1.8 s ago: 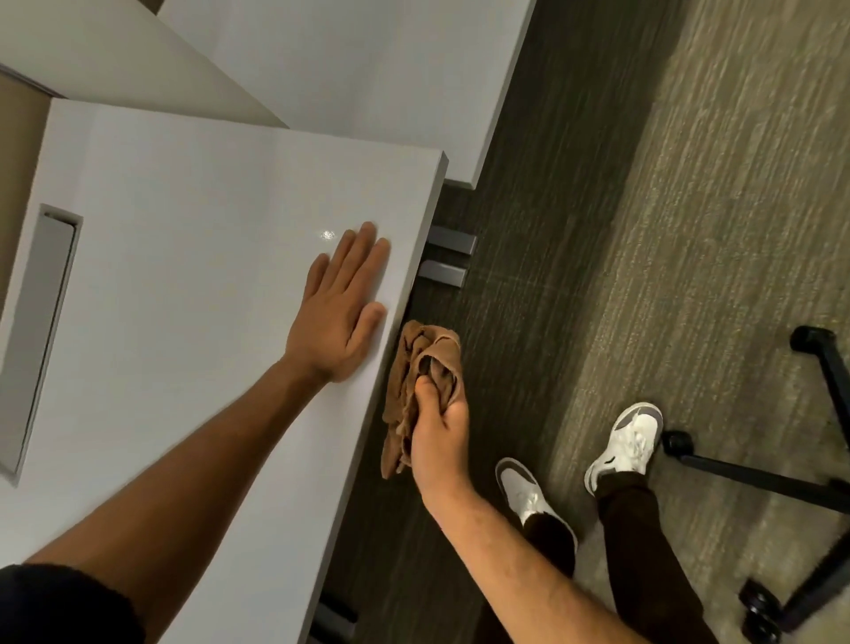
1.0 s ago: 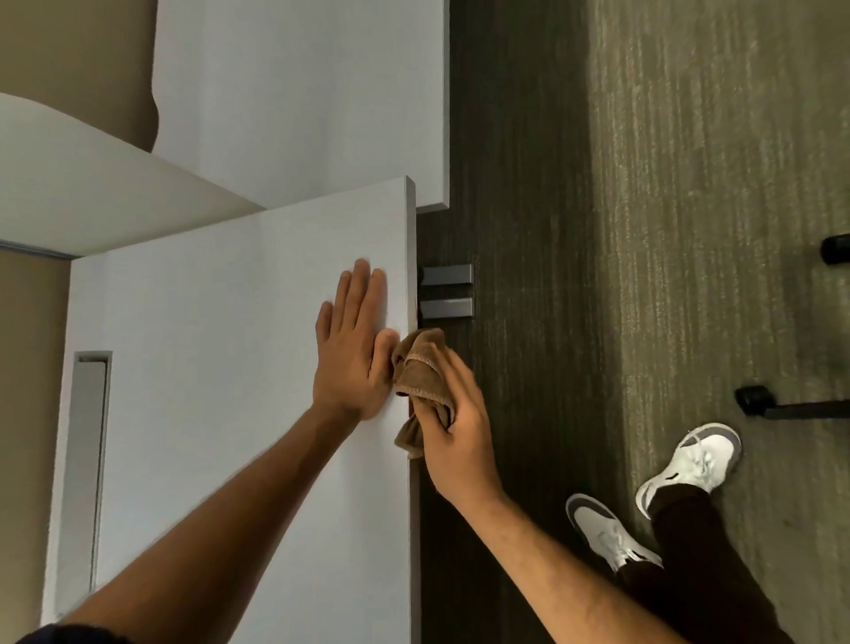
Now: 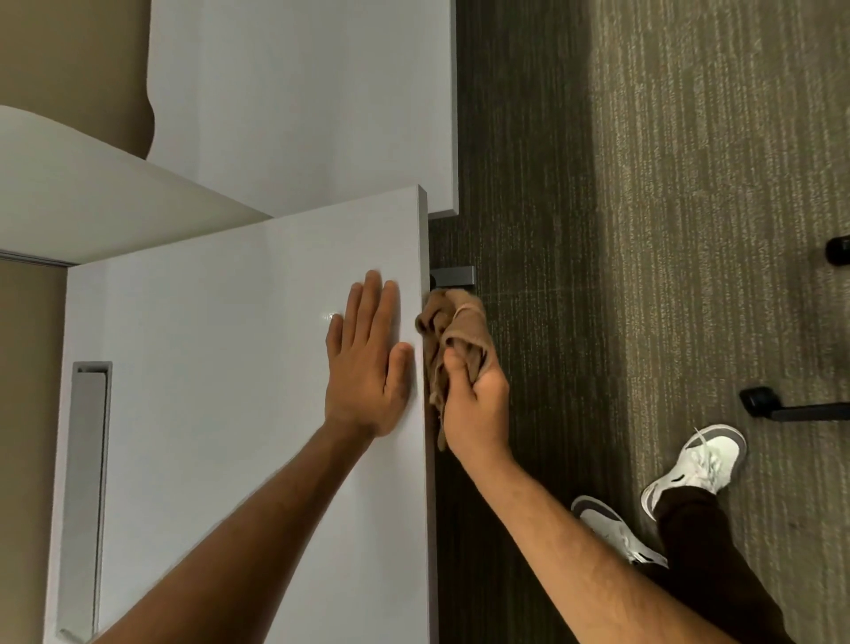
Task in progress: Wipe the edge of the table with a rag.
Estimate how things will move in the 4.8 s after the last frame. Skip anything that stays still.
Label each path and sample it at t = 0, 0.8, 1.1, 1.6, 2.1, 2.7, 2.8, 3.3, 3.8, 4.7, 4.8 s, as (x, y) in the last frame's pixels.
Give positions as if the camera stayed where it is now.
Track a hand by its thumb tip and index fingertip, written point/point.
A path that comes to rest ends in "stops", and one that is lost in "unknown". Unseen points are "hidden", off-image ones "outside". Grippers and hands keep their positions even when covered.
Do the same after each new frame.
brown rag: (452, 343) (434, 280) (437, 386) (451, 541) (439, 429) (420, 229) (421, 211) (383, 204) (355, 114) (312, 150) (297, 169)
left hand: (401, 337)/(384, 285) (401, 335)/(385, 284) (401, 338)/(384, 284) (399, 336)/(382, 282) (402, 336)/(384, 283) (405, 334)/(387, 284) (404, 334)/(387, 284) (405, 336)/(388, 285) (396, 320)/(377, 279) (314, 229)/(262, 239) (314, 230)/(263, 240)
right hand: (449, 351)/(449, 325) (429, 300)/(441, 251) (433, 415)/(445, 358) (449, 569)/(442, 514) (432, 438)/(447, 382) (405, 241)/(436, 189) (405, 227)/(434, 175) (383, 223)/(386, 163) (341, 114)/(335, 92) (308, 162)/(291, 144) (299, 177)/(279, 163)

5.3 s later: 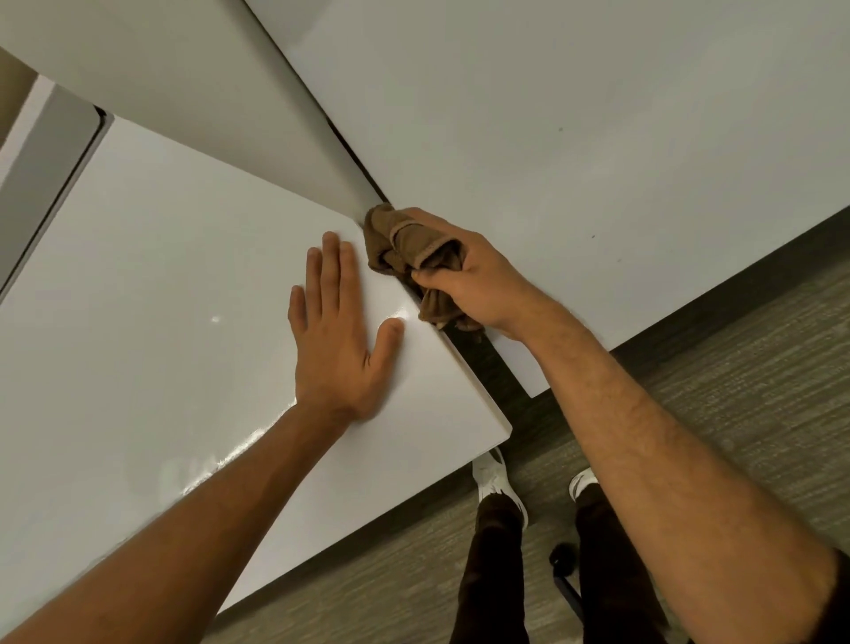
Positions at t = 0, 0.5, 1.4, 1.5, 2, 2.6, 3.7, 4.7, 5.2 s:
brown rag: (414, 255) (474, 327) (447, 280) (412, 248) (428, 297) (513, 422) (458, 583) (361, 419) (295, 330)
left hand: (393, 310)/(341, 245) (394, 310)/(340, 244) (393, 311)/(339, 244) (392, 310)/(339, 244) (395, 311)/(342, 244) (395, 309)/(341, 243) (357, 350)/(338, 279) (175, 494)/(152, 430) (174, 480)/(141, 429)
right hand: (418, 274)/(408, 220) (473, 347)/(457, 303) (442, 282)/(424, 259) (412, 256)/(397, 227) (427, 273)/(411, 253) (497, 462)/(496, 392) (479, 574)/(503, 535) (348, 449)/(378, 389) (263, 362)/(303, 291)

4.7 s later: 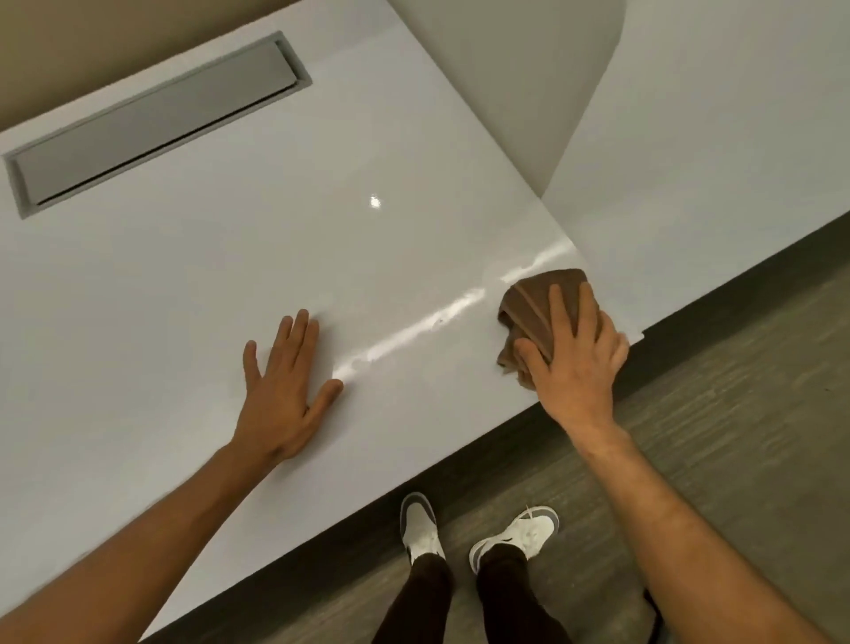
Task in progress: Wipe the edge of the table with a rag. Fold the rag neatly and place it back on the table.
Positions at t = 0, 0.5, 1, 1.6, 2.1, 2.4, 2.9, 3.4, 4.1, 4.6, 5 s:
brown rag: (541, 316) (493, 248) (317, 292) (491, 316) (493, 252) (448, 221) (350, 310) (461, 419) (532, 426) (312, 274) (172, 177)
left hand: (335, 378)/(308, 322) (310, 378)/(270, 330) (302, 374)/(272, 329) (302, 379)/(271, 331) (305, 380)/(274, 333) (304, 380)/(274, 332) (302, 379)/(272, 331) (323, 412)/(308, 372) (450, 454)/(458, 403) (165, 234)/(203, 228) (25, 57)/(147, 98)
right hand: (524, 341)/(560, 294) (448, 273)/(503, 224) (300, 338)/(307, 278) (474, 352)/(507, 301) (460, 273)/(506, 235) (418, 249)/(456, 205) (369, 350)/(340, 306) (472, 423)/(440, 402) (643, 360)/(522, 388) (473, 119)/(390, 161) (223, 160)/(224, 20)

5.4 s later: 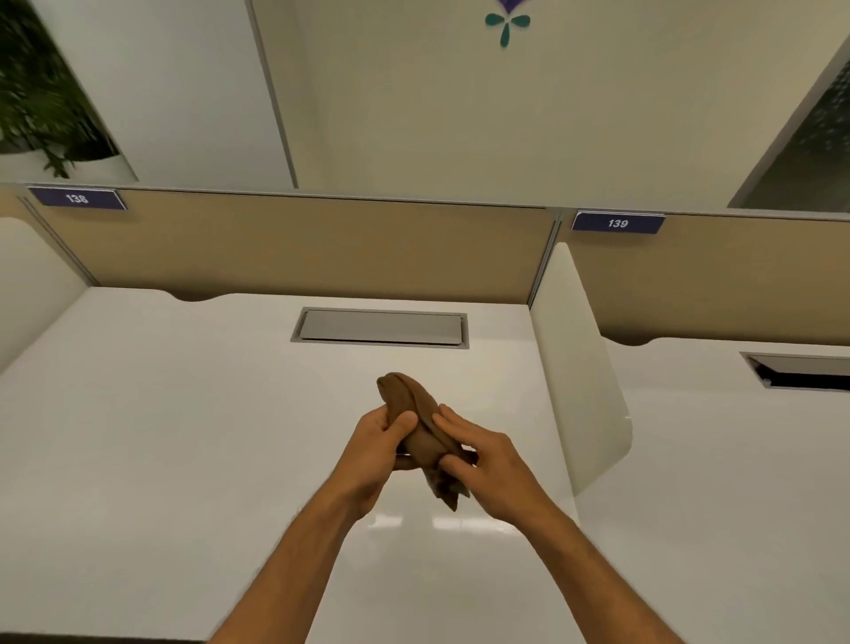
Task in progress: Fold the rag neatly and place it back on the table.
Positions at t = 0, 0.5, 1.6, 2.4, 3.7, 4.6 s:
brown rag: (422, 432) (458, 433) (460, 426) (414, 470) (440, 451) (481, 443)
left hand: (407, 414)/(425, 411) (366, 471)/(390, 429) (424, 397)/(438, 395) (368, 407)/(378, 404) (380, 394)/(390, 389) (448, 439)/(450, 406)
right hand: (446, 454)/(433, 409) (521, 369)/(502, 370) (524, 325)/(512, 319) (462, 433)/(468, 402) (496, 418)/(498, 420) (504, 349)/(488, 357)

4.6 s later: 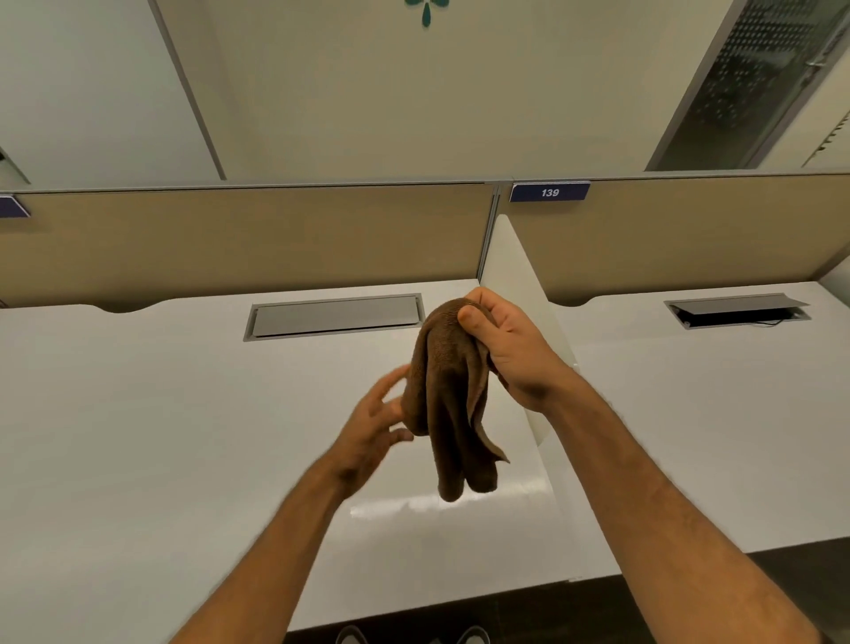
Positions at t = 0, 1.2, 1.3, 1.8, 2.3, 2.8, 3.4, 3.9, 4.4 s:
brown rag: (450, 394) (419, 404) (419, 416) (427, 407) (430, 404) (390, 397) (411, 386) (464, 366) (475, 374)
left hand: (419, 397)/(417, 371) (384, 405)/(366, 373) (376, 416)/(349, 365) (374, 401)/(361, 408) (400, 378)/(396, 386) (365, 382)/(362, 368) (377, 397)/(387, 373) (442, 378)/(440, 365) (456, 381)/(447, 372)
right hand: (461, 306)/(448, 316) (459, 410)/(459, 361) (462, 412)/(458, 367) (476, 394)/(473, 396) (446, 368)/(445, 359) (419, 392)/(425, 361) (436, 383)/(441, 364) (487, 360)/(499, 337) (493, 372)/(500, 355)

